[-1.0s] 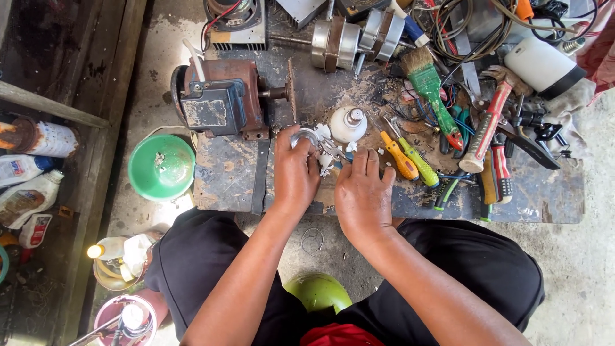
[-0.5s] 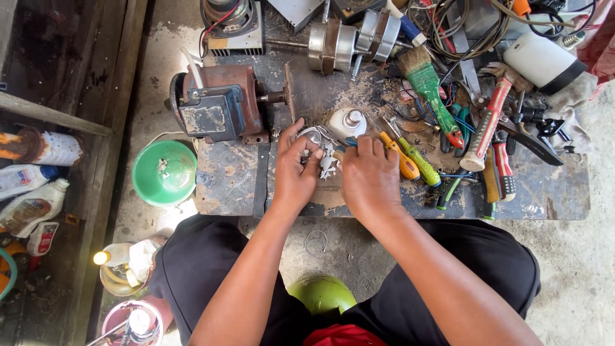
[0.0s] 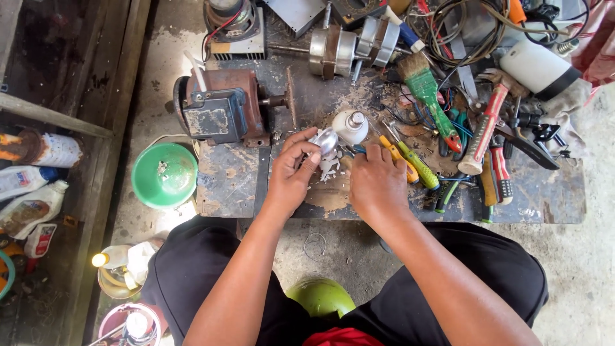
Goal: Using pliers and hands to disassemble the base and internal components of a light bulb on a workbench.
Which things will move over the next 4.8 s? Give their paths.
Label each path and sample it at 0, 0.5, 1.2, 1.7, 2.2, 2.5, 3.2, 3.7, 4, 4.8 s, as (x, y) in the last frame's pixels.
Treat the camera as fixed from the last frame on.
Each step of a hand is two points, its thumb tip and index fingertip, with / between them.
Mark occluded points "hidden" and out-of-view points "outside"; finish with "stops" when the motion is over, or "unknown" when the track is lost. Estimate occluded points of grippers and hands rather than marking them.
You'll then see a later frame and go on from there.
shiny metal bulb cup: (324, 141) (298, 133) (309, 140) (315, 142) (319, 140) (317, 138) (311, 140) (311, 144) (311, 148) (314, 152)
blue and yellow pliers: (357, 154) (353, 158) (342, 151) stops
left hand: (319, 154)/(320, 156) (283, 140)/(286, 140) (294, 144)/(296, 147) (312, 154)/(309, 150) (314, 155)/(311, 153) (308, 149)/(308, 152) (300, 147)/(302, 152) (297, 145)/(300, 140) (300, 145)/(305, 131) (304, 150)/(305, 152)
right hand: (356, 174)/(362, 168) (357, 176)/(368, 169) (342, 166)/(347, 155) (317, 157)/(323, 152) (324, 144)/(326, 156) (315, 158)/(322, 158) (306, 158)/(318, 157) (302, 162)/(313, 126) (301, 166)/(306, 130) (308, 169)/(310, 135)

